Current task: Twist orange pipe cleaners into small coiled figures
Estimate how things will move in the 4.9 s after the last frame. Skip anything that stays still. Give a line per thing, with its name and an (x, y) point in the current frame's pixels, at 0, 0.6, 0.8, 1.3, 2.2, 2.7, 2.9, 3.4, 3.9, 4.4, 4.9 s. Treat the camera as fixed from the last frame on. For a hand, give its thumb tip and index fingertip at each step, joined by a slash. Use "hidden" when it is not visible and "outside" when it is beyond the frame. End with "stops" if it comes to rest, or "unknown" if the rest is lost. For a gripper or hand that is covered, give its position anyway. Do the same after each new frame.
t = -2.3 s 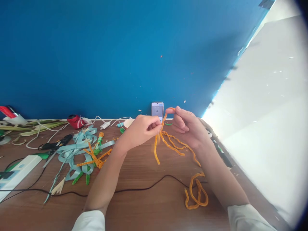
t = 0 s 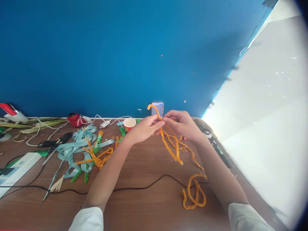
long orange pipe cleaner: (161, 122) (164, 117) (174, 113) (170, 131) (161, 121) (162, 117) (162, 116) (160, 114) (161, 115) (156, 116) (154, 119)
left hand: (165, 121)/(164, 125) (166, 121)/(165, 120) (161, 123)/(162, 129) (156, 131)/(156, 131) (153, 119)/(155, 118) (157, 122)/(159, 120) (157, 120)/(159, 120) (157, 111)/(150, 106) (159, 115)/(155, 112) (156, 120)/(146, 121) (151, 123)/(142, 122)
right hand: (164, 118)/(162, 123) (165, 118)/(164, 123) (173, 115)/(175, 121) (183, 134)/(180, 134) (165, 123)/(166, 125) (167, 116)/(168, 119) (168, 115)/(168, 117) (162, 119)/(164, 128) (161, 119)/(160, 116) (164, 120)/(159, 121) (163, 121)/(158, 123)

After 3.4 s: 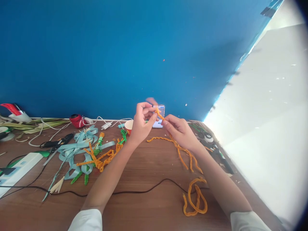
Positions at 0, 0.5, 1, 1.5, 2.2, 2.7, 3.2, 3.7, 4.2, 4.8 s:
long orange pipe cleaner: (161, 117) (162, 118) (157, 119) (155, 122) (166, 115) (161, 116) (163, 118) (164, 116) (160, 127) (161, 121)
left hand: (158, 114)/(151, 109) (160, 118)/(156, 115) (157, 123)/(148, 123) (152, 125)/(143, 125) (167, 118)/(164, 117) (162, 119)/(160, 120) (162, 119)/(161, 119) (162, 122)/(162, 122) (158, 127)/(156, 129) (159, 122)/(158, 126)
right hand: (163, 123)/(165, 131) (162, 122)/(161, 119) (165, 123)/(160, 123) (164, 124)/(159, 126) (168, 120)/(165, 122) (167, 120)/(165, 123) (168, 121)/(164, 123) (170, 123)/(162, 126) (166, 128)/(163, 132) (165, 124)/(167, 130)

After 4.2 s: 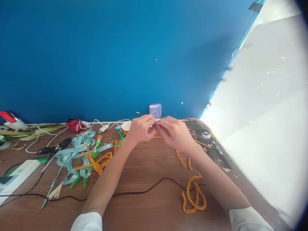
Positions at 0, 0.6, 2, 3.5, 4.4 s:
long orange pipe cleaner: (155, 126) (156, 121) (158, 115) (159, 122) (161, 115)
left hand: (154, 126)/(152, 129) (155, 122)/(153, 125) (154, 118)/(155, 122) (157, 122)/(159, 125) (151, 114)/(151, 119)
right hand: (162, 127)/(159, 131) (161, 123)/(162, 129) (162, 120)/(160, 123) (162, 120)/(160, 125) (168, 114)/(170, 121)

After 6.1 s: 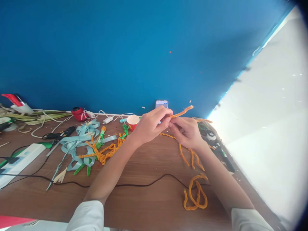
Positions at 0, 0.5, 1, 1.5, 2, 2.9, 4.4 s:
long orange pipe cleaner: (173, 117) (159, 126) (169, 126) (173, 121) (176, 119) (169, 123) (115, 148)
left hand: (170, 119)/(171, 119) (160, 118)/(155, 124) (166, 119)/(164, 125) (169, 118)/(170, 121) (176, 122)/(176, 123) (169, 117)/(167, 118) (106, 162)/(106, 159)
right hand: (170, 125)/(171, 130) (163, 121)/(160, 123) (167, 116)/(173, 123) (172, 111)/(179, 120) (171, 114)/(176, 120) (170, 116)/(169, 118) (163, 127)/(162, 126)

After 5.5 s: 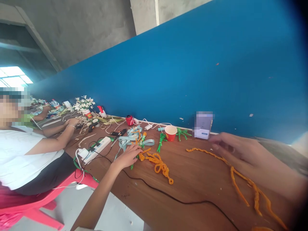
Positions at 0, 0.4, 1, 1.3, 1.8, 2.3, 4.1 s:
long orange pipe cleaner: (154, 158) (154, 158) (175, 155) (187, 154) (207, 162) (223, 159) hidden
orange pipe cleaner figure with coiled head: (141, 153) (142, 145) (148, 123) (170, 123) (195, 120) (183, 119) (212, 150)
left hand: (136, 159)/(144, 153) (141, 149)/(141, 150) (149, 118)/(158, 122) (170, 120)/(180, 123) (188, 113)/(199, 121) (184, 116)/(185, 113) (224, 147)/(228, 141)

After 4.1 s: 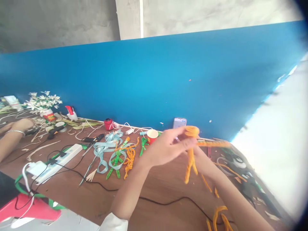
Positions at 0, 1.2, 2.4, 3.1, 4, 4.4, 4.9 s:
orange pipe cleaner figure with coiled head: (192, 145) (191, 138) (181, 132) (185, 138) (185, 133) (186, 139) (186, 133)
left hand: (199, 142)/(200, 138) (198, 136)/(195, 136) (186, 126)/(186, 133) (184, 136)/(184, 141) (187, 131)/(186, 137) (189, 134)/(189, 139) (185, 135)/(184, 141)

